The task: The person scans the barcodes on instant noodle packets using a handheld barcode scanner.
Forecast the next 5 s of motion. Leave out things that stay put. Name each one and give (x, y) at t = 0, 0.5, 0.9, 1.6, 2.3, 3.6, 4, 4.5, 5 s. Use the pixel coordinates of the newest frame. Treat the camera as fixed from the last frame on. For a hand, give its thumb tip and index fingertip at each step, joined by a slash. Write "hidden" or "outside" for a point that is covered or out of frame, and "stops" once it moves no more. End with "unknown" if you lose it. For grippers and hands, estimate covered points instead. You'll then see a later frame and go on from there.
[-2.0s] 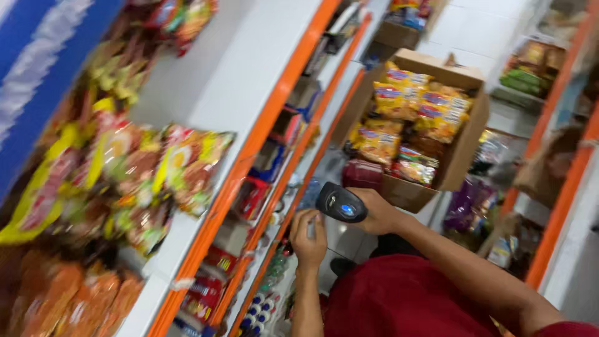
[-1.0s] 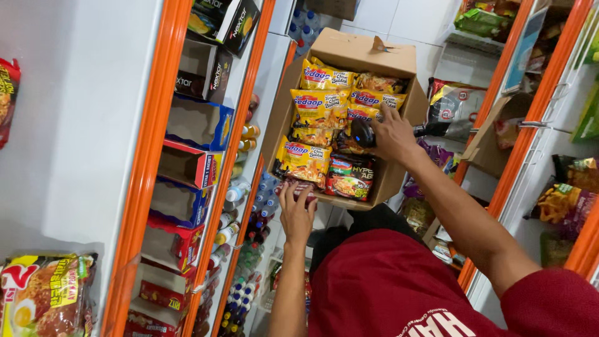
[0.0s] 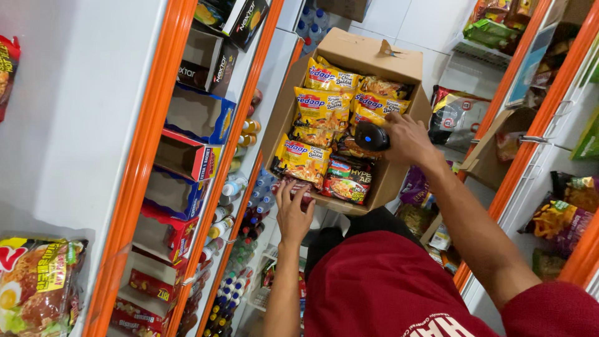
black handheld barcode scanner: (371, 137) (389, 153) (385, 153) (306, 185) (245, 231) (210, 329) (203, 319) (152, 327) (125, 313)
yellow Sedaap noodle packet: (367, 120) (362, 163) (324, 172) (248, 219) (202, 270) outside outside outside outside
left hand: (314, 202)/(307, 186) (351, 193)/(348, 169) (335, 196)/(320, 173) (243, 234)/(252, 217) (219, 267)/(225, 258) (171, 334)/(167, 321) outside outside outside
right hand: (387, 156)/(379, 130) (391, 176)/(380, 163) (381, 170)/(365, 156) (291, 218)/(295, 198) (247, 268)/(237, 239) outside outside/(207, 332) outside/(141, 320) outside/(114, 308)

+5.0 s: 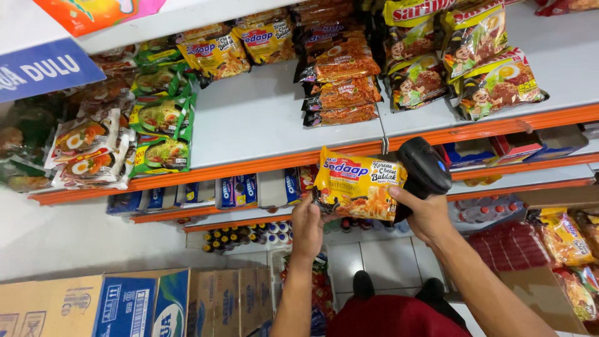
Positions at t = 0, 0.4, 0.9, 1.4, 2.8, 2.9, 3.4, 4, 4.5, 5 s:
black handheld barcode scanner: (424, 168) (423, 168) (412, 157) (339, 144) (391, 213) (416, 220) (561, 273) (583, 240) (596, 235) (586, 220)
yellow Sedaap noodle packet: (358, 185) (354, 186) (338, 181) (254, 136) (271, 104) stops
yellow Sedaap noodle packet: (581, 221) (581, 221) (581, 221) (581, 221) (581, 221) (581, 221) (581, 221) (585, 223) outside (573, 227)
left hand: (308, 200)/(323, 183) (317, 200)/(327, 192) (300, 195)/(312, 188) (243, 150)/(237, 141) (337, 195)/(334, 193) (381, 210)/(378, 207) (510, 259)/(518, 242) (508, 256)/(514, 251) (575, 270)/(582, 223) (533, 254)/(534, 221)
right hand: (391, 194)/(403, 158) (394, 187)/(403, 161) (387, 174)/(394, 157) (349, 162)/(351, 144) (397, 231)/(397, 213) (413, 236)/(416, 219) (548, 282)/(559, 277) (568, 247)/(568, 246) (582, 251)/(585, 250) (571, 236)/(569, 231)

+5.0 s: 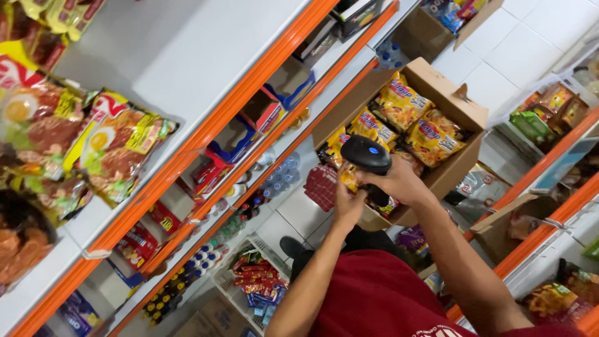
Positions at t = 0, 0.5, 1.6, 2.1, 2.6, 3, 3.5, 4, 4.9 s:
black handheld barcode scanner: (366, 154) (302, 195) (164, 275) (152, 280) (159, 299) (171, 309) (170, 309) (81, 274) (110, 257)
yellow Sedaap noodle packet: (351, 175) (253, 234) (111, 326) outside (90, 336) outside outside (21, 327) (9, 282)
left hand: (363, 191)/(350, 162) (259, 256)/(251, 231) outside/(149, 312) (128, 333)/(132, 315) (124, 333)/(125, 317) (120, 336)/(121, 319) outside/(110, 327) (69, 323)/(17, 329) (36, 286)/(11, 272)
right hand: (359, 178)/(362, 169) (298, 220)/(292, 200) (162, 303)/(152, 281) (152, 308)/(145, 289) (161, 321)/(160, 312) (173, 334)/(179, 320) (170, 333)/(176, 319) (76, 303)/(73, 279) (124, 263)/(102, 244)

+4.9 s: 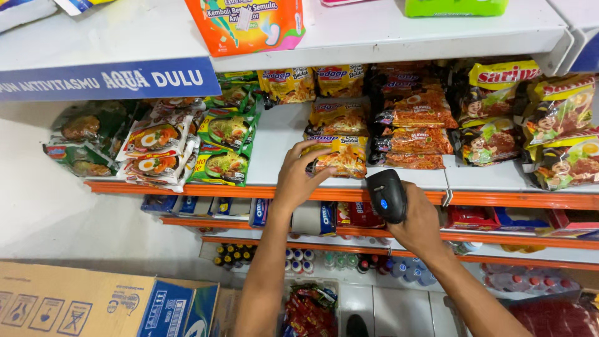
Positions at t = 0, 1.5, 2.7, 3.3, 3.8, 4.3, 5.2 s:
black handheld barcode scanner: (387, 196) outside outside outside outside (589, 293) (426, 292)
yellow Sedaap noodle packet: (335, 156) hidden hidden hidden hidden (306, 158) (306, 158)
yellow Sedaap noodle packet: (587, 314) (587, 314) (596, 306) outside (585, 300) (519, 276) (361, 254)
left hand: (336, 172)/(329, 151) (546, 320)/(557, 298) outside/(591, 310) (587, 304)/(573, 277) (566, 306)/(536, 266) (471, 278)/(465, 273) (361, 277)/(363, 270)
right hand: (387, 207)/(398, 185) outside outside outside outside (551, 310)/(561, 295) (426, 314)/(427, 298)

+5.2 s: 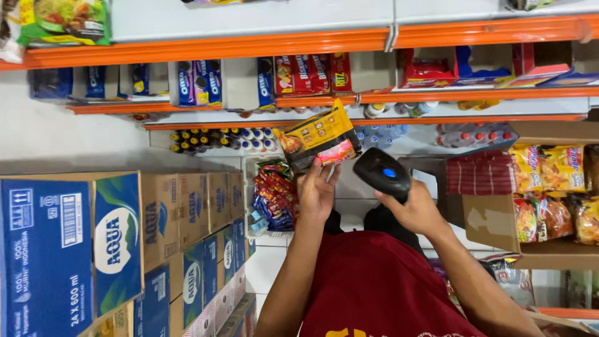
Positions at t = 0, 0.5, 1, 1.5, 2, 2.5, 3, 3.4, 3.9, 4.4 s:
black handheld barcode scanner: (382, 174) (353, 173) (350, 171) (351, 169) (345, 169) (345, 169) (344, 169) (346, 169) (363, 134) (368, 136)
yellow Sedaap noodle packet: (317, 139) (292, 137) (289, 134) (288, 132) (286, 132) (285, 132) (285, 134) (282, 133) (302, 139) (307, 141)
left hand: (317, 162)/(321, 155) (295, 162)/(296, 152) (292, 158)/(295, 148) (291, 157)/(295, 146) (290, 156)/(293, 145) (289, 156)/(292, 146) (289, 158)/(292, 148) (288, 158)/(291, 148) (300, 163)/(303, 152) (309, 159)/(312, 152)
right hand: (378, 195)/(382, 180) (352, 193)/(357, 175) (347, 192)/(351, 174) (346, 191)/(352, 183) (340, 190)/(347, 183) (340, 189)/(347, 185) (339, 189)/(348, 192) (340, 189)/(347, 194) (333, 162)/(343, 144) (336, 163)/(348, 144)

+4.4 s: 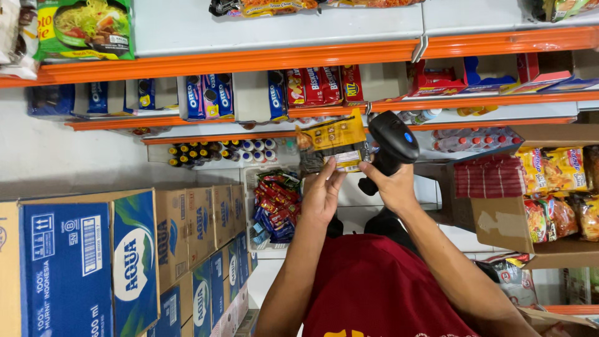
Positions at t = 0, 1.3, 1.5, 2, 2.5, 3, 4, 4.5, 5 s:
black handheld barcode scanner: (393, 139) (361, 174) (360, 175) (359, 175) (357, 175) (356, 178) (370, 129) (368, 148) (343, 180)
yellow Sedaap noodle packet: (332, 143) (302, 136) (301, 135) (301, 136) (301, 135) (301, 136) (307, 139) (288, 134) (284, 134)
left hand: (330, 162)/(331, 155) (308, 154)/(301, 144) (307, 154)/(301, 144) (307, 153)/(302, 145) (307, 152)/(301, 145) (308, 151)/(302, 145) (315, 158)/(309, 146) (298, 154)/(292, 144) (294, 154)/(287, 145)
right hand: (360, 166)/(372, 146) (354, 196)/(357, 201) (353, 197)/(358, 204) (355, 197)/(360, 199) (352, 197)/(358, 193) (353, 199)/(357, 186) (338, 160)/(349, 141) (351, 169)/(349, 166) (336, 202)/(340, 197)

